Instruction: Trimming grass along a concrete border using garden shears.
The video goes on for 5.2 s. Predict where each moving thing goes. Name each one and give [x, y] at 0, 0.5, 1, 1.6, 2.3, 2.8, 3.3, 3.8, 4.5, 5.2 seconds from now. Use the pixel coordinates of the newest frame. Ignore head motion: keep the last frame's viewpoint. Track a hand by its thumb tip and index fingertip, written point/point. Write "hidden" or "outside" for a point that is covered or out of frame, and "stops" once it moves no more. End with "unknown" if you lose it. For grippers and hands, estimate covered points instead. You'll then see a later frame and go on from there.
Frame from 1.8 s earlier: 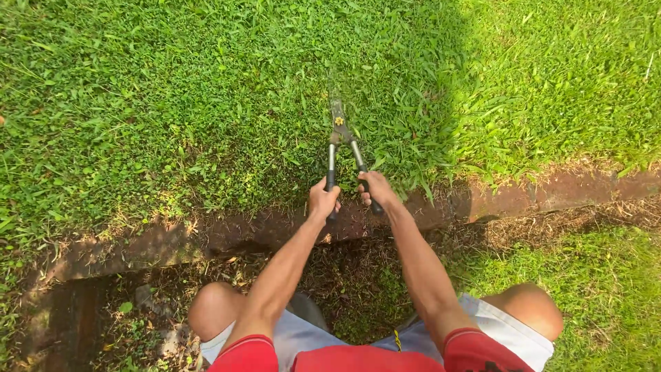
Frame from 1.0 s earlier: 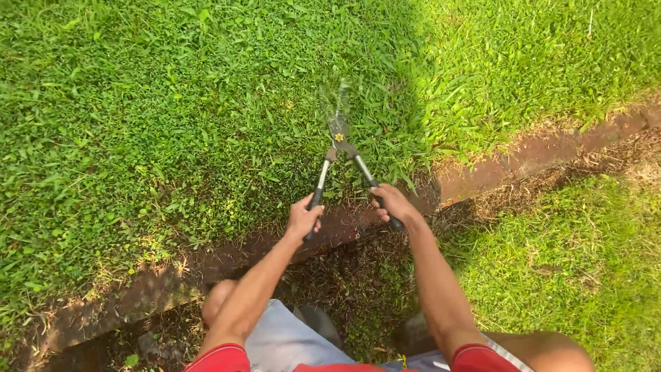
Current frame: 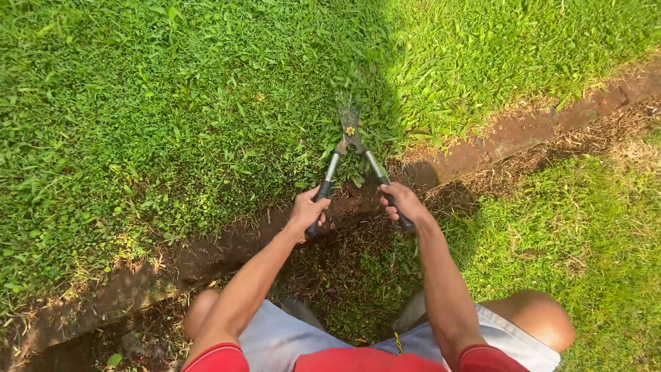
garden shears with black grips: [351, 137] [349, 128] [347, 117] [343, 105] [341, 108] [345, 108] [358, 115] [369, 116] stops
left hand: [327, 204]/[322, 184] [315, 192]/[315, 172] [313, 178]/[313, 159] [322, 166]/[319, 149] [332, 169]/[330, 162] [327, 170]/[326, 163] [324, 181]/[323, 165] [358, 178]/[357, 168] [357, 176]/[355, 167] [349, 168]/[349, 169]
right hand: [386, 189]/[384, 192] [389, 172]/[388, 176] [389, 156]/[387, 161] [376, 147]/[374, 152] [359, 152]/[358, 152] [375, 149]/[369, 153] [397, 163]/[394, 167] [386, 162]/[379, 167] [393, 165]/[386, 170] [390, 162]/[385, 168]

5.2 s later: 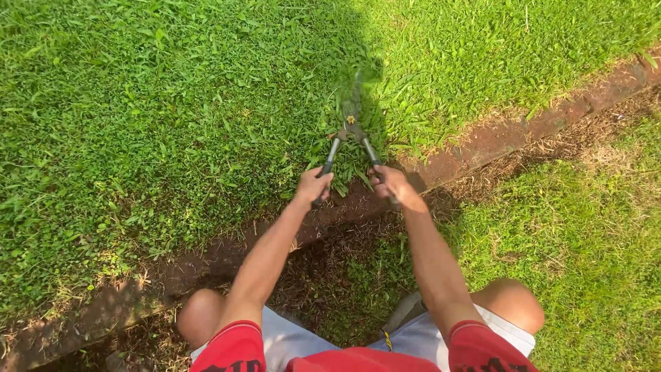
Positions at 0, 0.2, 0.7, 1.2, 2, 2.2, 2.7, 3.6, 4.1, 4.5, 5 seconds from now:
garden shears with black grips: [351, 126] [350, 129] [366, 166] [365, 165] [360, 173] [357, 166] [359, 163] [331, 176] [324, 179] [320, 185] [314, 175]
left hand: [331, 178]/[332, 178] [345, 184]/[346, 180] [317, 221]/[322, 204] [338, 225]/[337, 211] [323, 230]/[323, 228] [349, 233]/[343, 225] [347, 229]/[341, 223] [293, 257]/[291, 246] [324, 251]/[320, 248] [331, 254]/[325, 250] [305, 246]/[302, 241]
right hand: [371, 171]/[367, 177] [375, 174]/[371, 177] [402, 222]/[396, 224] [389, 218]/[382, 220] [398, 221]/[391, 224] [376, 220]/[369, 221] [385, 215]/[379, 218] [393, 225]/[382, 225] [360, 229]/[354, 232] [357, 229]/[351, 234] [362, 216]/[356, 221]

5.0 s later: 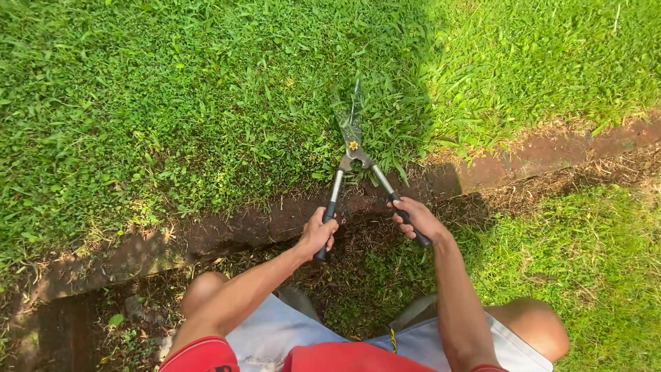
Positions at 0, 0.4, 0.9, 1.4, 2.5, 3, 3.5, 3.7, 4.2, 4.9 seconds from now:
garden shears with black grips: [354, 151] [343, 135] [347, 132] [347, 128] [356, 126] [370, 158] [368, 151] [371, 151] [371, 149] [370, 134]
left hand: [333, 220]/[330, 215] [336, 203]/[330, 200] [325, 199]/[321, 192] [324, 195]/[322, 187] [345, 189]/[340, 185] [317, 221]/[319, 213] [346, 218]/[341, 213] [340, 216]/[337, 211] [338, 211]/[336, 205] [354, 200]/[350, 195]
right hand: [396, 200]/[389, 204] [378, 186]/[372, 189] [385, 177]/[380, 181] [383, 175]/[377, 181] [376, 179]/[375, 182] [404, 222]/[399, 222] [383, 208]/[380, 210] [394, 208]/[389, 209] [399, 202]/[392, 204] [383, 187]/[378, 191]

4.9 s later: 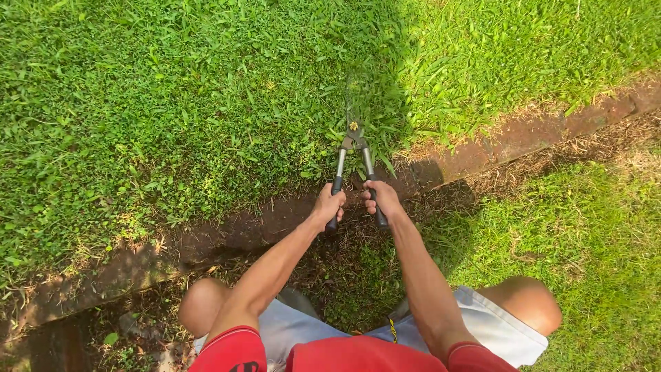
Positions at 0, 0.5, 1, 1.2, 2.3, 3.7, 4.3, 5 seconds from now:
garden shears with black grips: [354, 132] [358, 128] [356, 122] [362, 128] [352, 164] [371, 164] [372, 142] [382, 142]
left hand: [343, 199]/[339, 195] [342, 189]/[337, 186] [342, 181]/[337, 177] [326, 186]/[325, 180] [339, 234]/[334, 228] [318, 219]/[319, 211] [354, 206]/[351, 198] [334, 195]/[334, 188]
right hand: [370, 184]/[366, 188] [371, 180]/[366, 184] [368, 167]/[366, 172] [393, 176]/[389, 182] [375, 218]/[371, 222] [406, 219]/[400, 223] [387, 195]/[382, 199] [414, 191]/[409, 198]

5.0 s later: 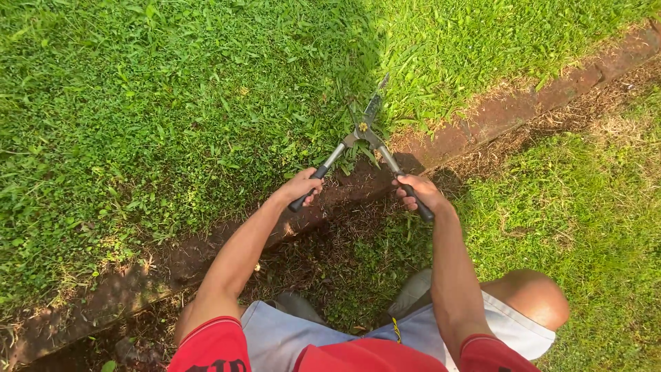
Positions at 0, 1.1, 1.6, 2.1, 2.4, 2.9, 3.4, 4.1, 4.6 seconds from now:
garden shears with black grips: [362, 132] [361, 123] [365, 126] [365, 121] [365, 116] [362, 117] [356, 114] [354, 119] [334, 107]
left hand: [322, 191]/[321, 184] [346, 182]/[341, 177] [330, 182]/[326, 177] [329, 181]/[329, 175] [334, 174]/[329, 170] [328, 179]/[325, 174] [342, 176]/[337, 171] [327, 181]/[322, 176] [309, 164]/[306, 162]
right hand: [400, 177]/[396, 184] [381, 168]/[379, 174] [402, 167]/[399, 175] [397, 166]/[393, 172] [397, 158]/[394, 165] [400, 162]/[397, 168] [376, 158]/[374, 166] [390, 163]/[388, 169] [371, 143]/[370, 151]

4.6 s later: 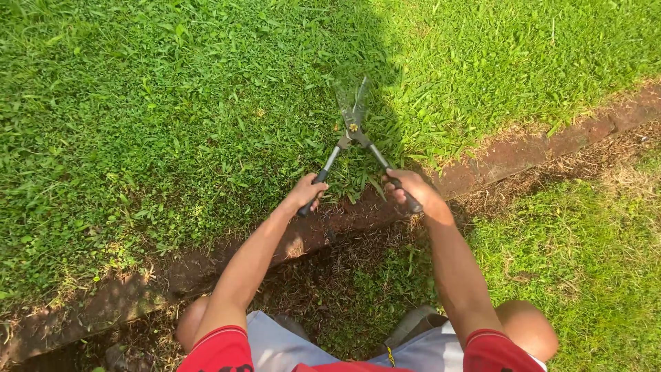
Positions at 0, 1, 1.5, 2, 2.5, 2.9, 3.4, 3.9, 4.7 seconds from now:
garden shears with black grips: [353, 132] [329, 125] [296, 167] [289, 165] [269, 185] [260, 180] [236, 182] [209, 194] [206, 187]
left hand: [324, 184]/[320, 182] [328, 181]/[324, 179] [291, 240]/[287, 236] [287, 230]/[282, 229] [284, 254]/[279, 252] [287, 241]/[280, 241] [255, 260]/[248, 257] [235, 257]/[231, 255] [244, 241]/[238, 242]
right hand: [386, 170]/[384, 178] [350, 164]/[349, 173] [356, 191]/[355, 195] [336, 195]/[335, 204] [331, 199]/[335, 202] [313, 201]/[315, 210] [303, 190]/[303, 195] [264, 203]/[271, 209] [261, 200]/[268, 208]

